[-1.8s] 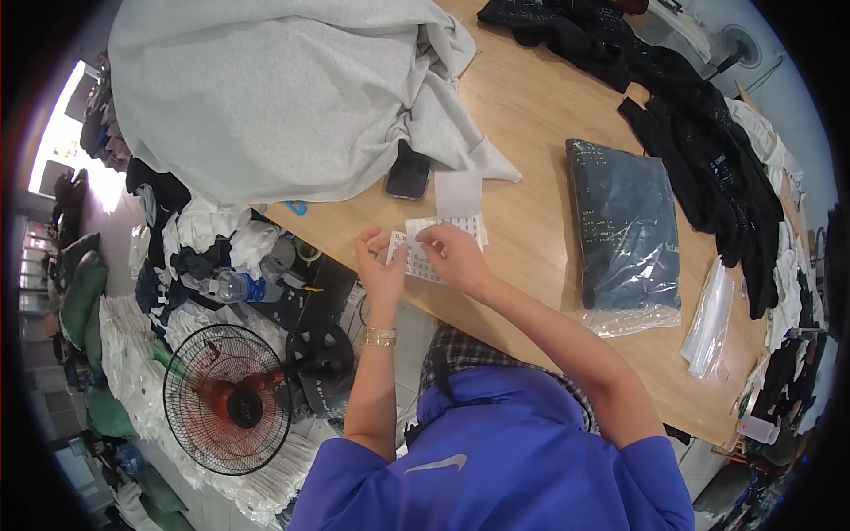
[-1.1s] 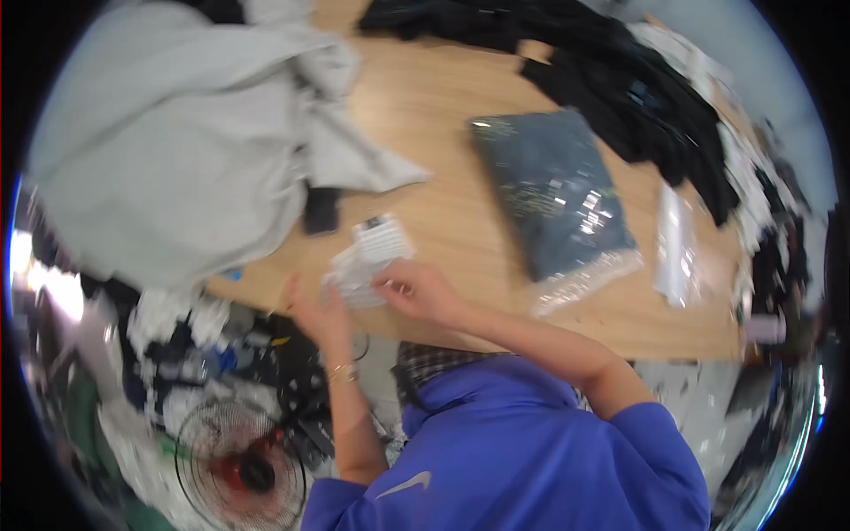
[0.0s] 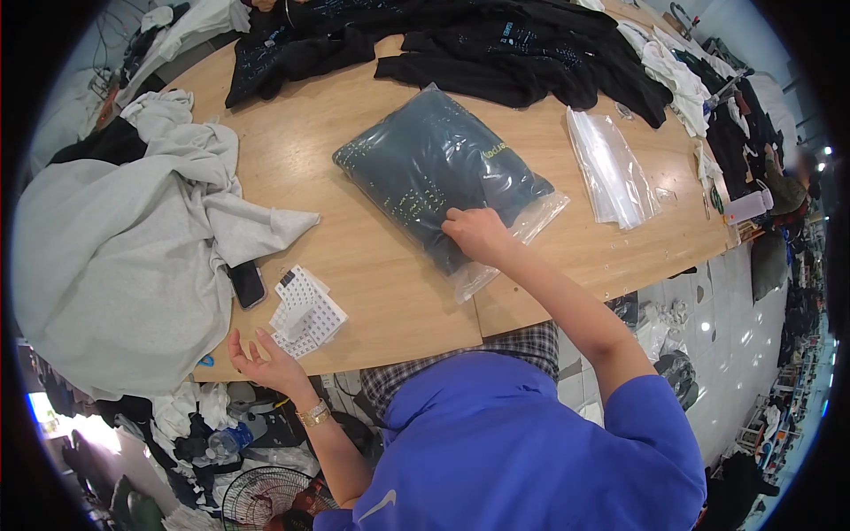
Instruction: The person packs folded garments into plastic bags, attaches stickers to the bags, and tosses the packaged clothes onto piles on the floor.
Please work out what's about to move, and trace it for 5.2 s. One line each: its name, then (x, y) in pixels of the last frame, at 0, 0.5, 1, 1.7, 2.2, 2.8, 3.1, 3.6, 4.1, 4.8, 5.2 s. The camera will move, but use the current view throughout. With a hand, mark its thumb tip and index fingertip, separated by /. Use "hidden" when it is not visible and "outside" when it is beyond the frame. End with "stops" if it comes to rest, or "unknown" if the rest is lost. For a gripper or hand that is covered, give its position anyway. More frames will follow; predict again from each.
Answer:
dark teal garment in clear plastic bag: (445, 183) (445, 183) (476, 240) (736, 480) hidden hidden hidden hidden hidden hidden hidden
left hand: (257, 330)/(235, 332) (258, 328)/(236, 328) (348, 228)/(332, 214) (472, 250)/(459, 218) (469, 248)/(459, 219) (463, 244)/(453, 217) (476, 248)/(456, 214) (473, 245)/(451, 213) unknown
right hand: (459, 234)/(453, 230) (475, 167)/(474, 150) (526, 251)/(512, 246) (712, 510)/(714, 498) (729, 452)/(729, 446) (501, 288)/(515, 263) (502, 295)/(512, 265) (506, 280)/(512, 252) unknown

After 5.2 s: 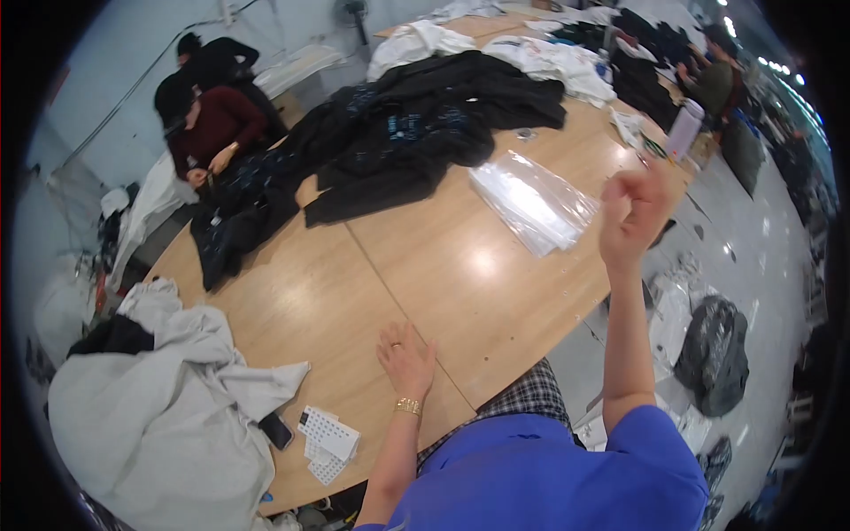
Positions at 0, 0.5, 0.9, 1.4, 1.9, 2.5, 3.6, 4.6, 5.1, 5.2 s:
left hand: (434, 343)/(407, 323) (304, 321)/(278, 322) stops
right hand: (612, 183)/(641, 155) (593, 244)/(609, 233) (593, 243)/(608, 233) (594, 244)/(609, 233) (593, 245)/(609, 234) (593, 244)/(609, 235) (593, 243)/(609, 233) (595, 248)/(611, 238) (583, 245)/(596, 238) (585, 246)/(584, 235)

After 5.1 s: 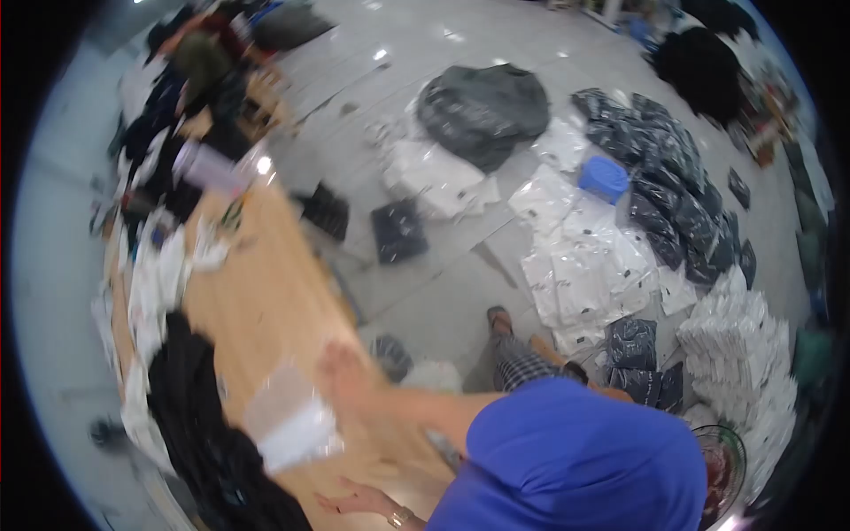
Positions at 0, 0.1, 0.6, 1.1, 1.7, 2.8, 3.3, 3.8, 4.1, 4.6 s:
dark teal garment in clear plastic bag: hidden hidden (697, 226) (697, 226) (697, 226) (697, 226) (697, 218) (636, 117) (514, 111) (430, 233)
left hand: (337, 482)/(318, 496) (344, 391)/(313, 404) (381, 284)/(351, 284) (424, 154)/(407, 158) (661, 162)/(656, 162) (685, 184)/(675, 191) (690, 176)/(686, 177) (653, 167)/(644, 179) (523, 222)/(517, 234) (586, 356)/(584, 366)
right hand: (331, 385)/(322, 363) (332, 385)/(320, 376) (726, 270)/(720, 271) (627, 219)/(626, 224) (663, 175)/(661, 179) (669, 190)/(665, 192) (686, 228)/(683, 230) (651, 118)/(659, 123) (555, 117)/(565, 130) (419, 273)/(411, 274)

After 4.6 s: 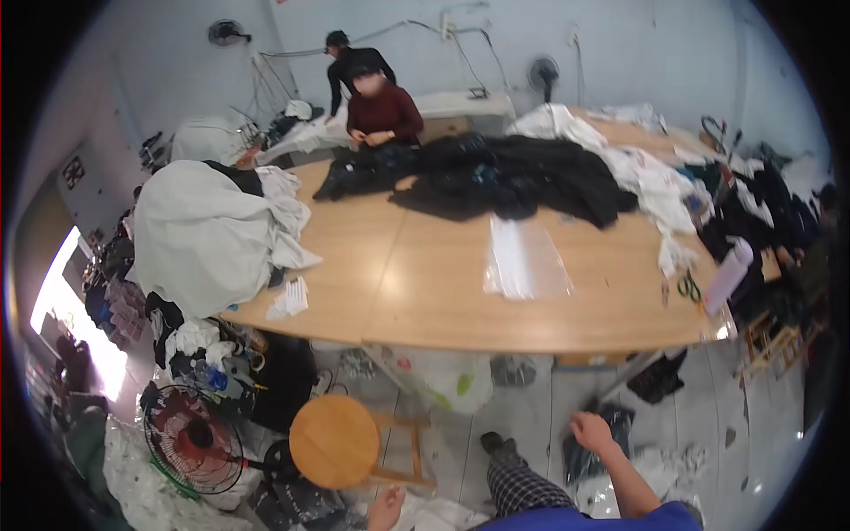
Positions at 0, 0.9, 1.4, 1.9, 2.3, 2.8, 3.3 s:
left hand: (404, 493)/(396, 485) (366, 283)/(350, 274) (369, 283)/(353, 273) (373, 286)/(356, 275) (372, 286)/(354, 275) (366, 296)/(356, 279) (336, 279)/(333, 254)
right hand: (571, 426)/(573, 420) (430, 422)/(430, 422) (399, 401)/(404, 404) (338, 397)/(338, 395) (352, 384)/(353, 382) (426, 362)/(430, 364) (445, 322)/(456, 346)

